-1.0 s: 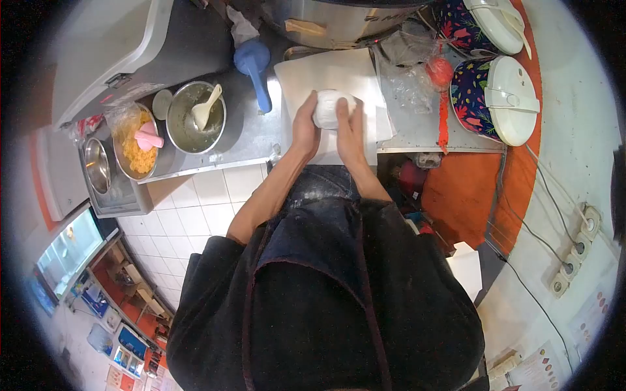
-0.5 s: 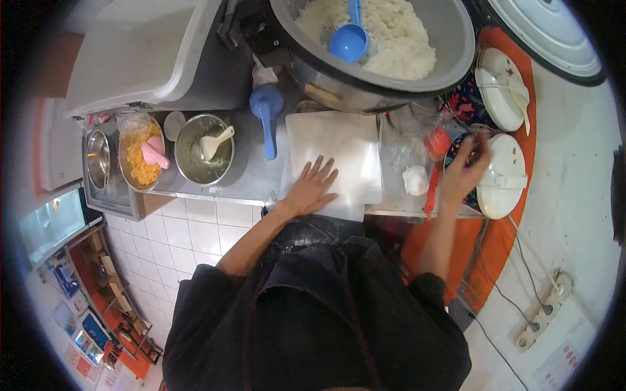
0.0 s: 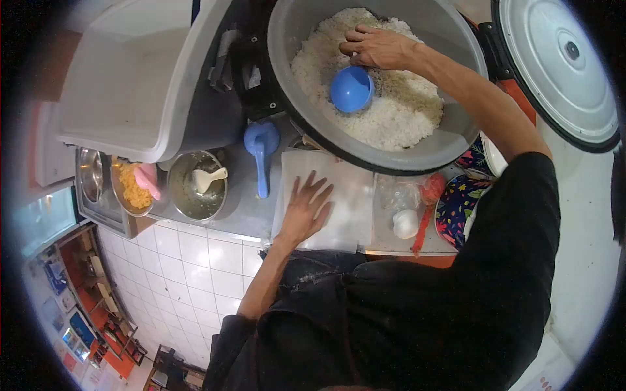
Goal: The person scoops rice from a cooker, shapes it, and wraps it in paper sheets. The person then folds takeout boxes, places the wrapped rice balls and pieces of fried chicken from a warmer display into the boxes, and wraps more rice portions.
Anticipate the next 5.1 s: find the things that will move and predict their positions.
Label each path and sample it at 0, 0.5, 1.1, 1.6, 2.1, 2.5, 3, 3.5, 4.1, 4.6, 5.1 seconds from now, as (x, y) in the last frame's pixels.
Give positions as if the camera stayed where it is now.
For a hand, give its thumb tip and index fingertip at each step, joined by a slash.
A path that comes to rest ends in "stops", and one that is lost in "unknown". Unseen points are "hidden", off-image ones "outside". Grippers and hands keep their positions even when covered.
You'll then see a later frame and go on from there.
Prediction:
blue plastic rice scoop: (352, 85) (354, 89) (397, 65) (408, 90) (364, 102) (336, 98) (412, 69) (340, 208) (324, 206) hidden hidden
molded portion of white rice: hidden hidden hidden hidden hidden hidden (387, 55) hidden hidden (324, 209) (324, 209)
left hand: (329, 206)/(332, 186) (280, 129)/(255, 113) (285, 69)/(257, 42) (277, 62)/(264, 43) (273, 66)/(274, 46) (271, 64)/(270, 44) (264, 64)/(256, 40) (284, 216)/(275, 188) (308, 237)/(299, 199) (310, 248)/(311, 236) (315, 248)/(316, 239)
right hand: (370, 59)/(354, 58) (373, 75)/(359, 65) (402, 61)/(401, 53) (415, 83)/(418, 77) (368, 90)/(366, 103) (350, 87)/(341, 101) (430, 80)/(423, 93) (346, 227)/(357, 207) (328, 223)/(338, 201) (413, 217)/(451, 184) (343, 255)/(343, 248)

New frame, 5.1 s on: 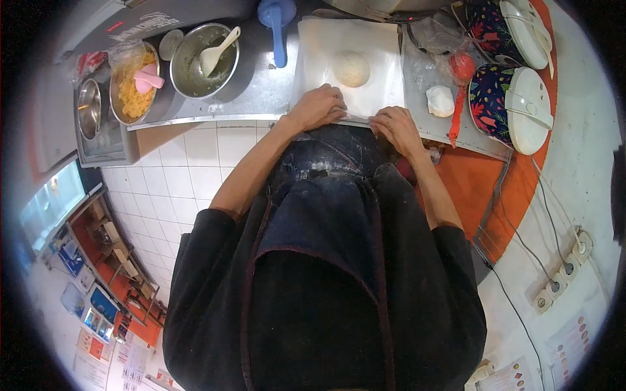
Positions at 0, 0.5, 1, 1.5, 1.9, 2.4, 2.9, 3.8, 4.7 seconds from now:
white wrapping paper sheet: (351, 68) (352, 69) (354, 75) (350, 67) (347, 64) (353, 74) (358, 86) (356, 83) (364, 82)
molded portion of white rice: (351, 69) (351, 69) (355, 82) (355, 75) (353, 75) hidden hidden (357, 82) (365, 82)
left hand: (343, 116)/(343, 108) (343, 108)/(342, 104) (311, 113)/(311, 110) (356, 107)/(370, 88) (348, 108)/(361, 85) (355, 95)/(375, 71) (342, 102)/(354, 80) (330, 85)/(334, 73) (356, 73)/(364, 71)
right hand: (377, 127)/(375, 118) (379, 119)/(380, 112) (391, 119)/(388, 111) (391, 75)/(393, 74) (360, 39)/(361, 31) (376, 97)/(373, 89) (395, 88)/(403, 76) (378, 96)/(379, 80) (391, 82)/(385, 77)

